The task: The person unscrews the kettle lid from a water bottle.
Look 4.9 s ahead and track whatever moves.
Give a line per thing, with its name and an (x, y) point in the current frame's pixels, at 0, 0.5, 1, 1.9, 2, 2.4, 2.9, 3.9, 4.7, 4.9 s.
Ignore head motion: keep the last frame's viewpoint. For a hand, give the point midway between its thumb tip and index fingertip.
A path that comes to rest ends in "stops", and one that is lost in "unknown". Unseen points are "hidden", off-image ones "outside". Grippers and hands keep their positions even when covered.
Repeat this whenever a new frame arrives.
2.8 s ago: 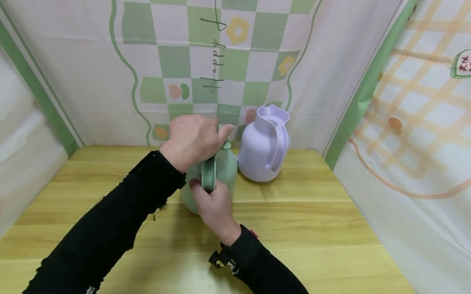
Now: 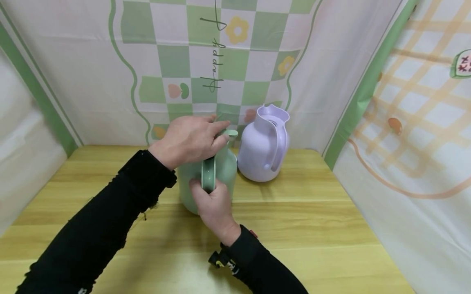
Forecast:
left hand: (236, 129) (234, 132) (230, 136) (243, 135) (242, 135) (239, 131) (240, 131) (237, 131) stops

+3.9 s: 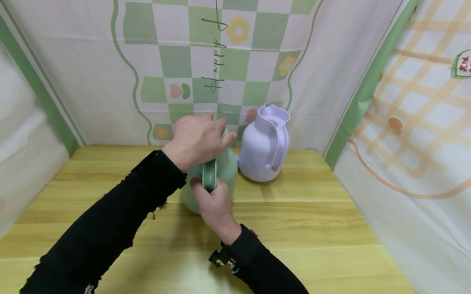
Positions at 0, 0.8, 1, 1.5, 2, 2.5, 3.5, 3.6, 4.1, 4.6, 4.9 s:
left hand: (237, 131) (235, 128) (237, 128) (239, 131) (238, 130) (236, 133) (232, 130) (231, 129) (228, 133) (228, 133) (238, 130)

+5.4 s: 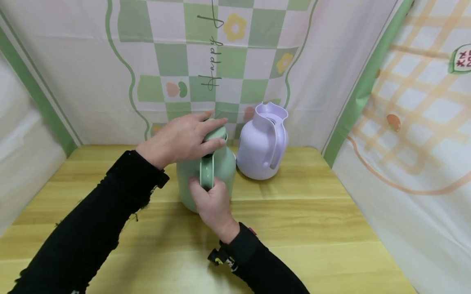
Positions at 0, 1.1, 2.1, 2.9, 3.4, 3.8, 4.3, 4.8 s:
green and grey kettle lid: (208, 133) (208, 132) (204, 122) (197, 114) (183, 113) (167, 118) (150, 140) (144, 159)
left hand: (235, 132) (234, 130) (231, 118) (211, 96) (191, 96) (169, 100) (150, 127) (142, 151)

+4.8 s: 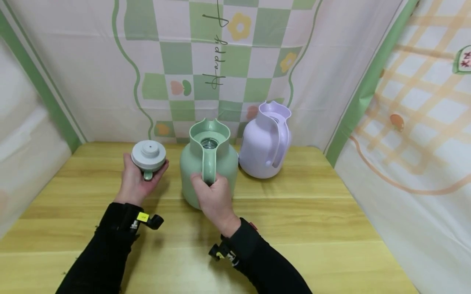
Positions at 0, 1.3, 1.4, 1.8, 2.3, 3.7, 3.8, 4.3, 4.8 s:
green thermos kettle: (209, 165) (193, 149) (192, 148) (188, 143) (188, 138) stops
green and grey kettle lid: (149, 157) (144, 164) (144, 164) (140, 162) (142, 161) (151, 157) stops
left hand: (147, 149) (142, 156) (144, 155) (151, 164) (153, 167) (162, 166) (162, 166) (159, 168) (159, 170)
right hand: (210, 184) (194, 162) (193, 160) (192, 153) (191, 147) stops

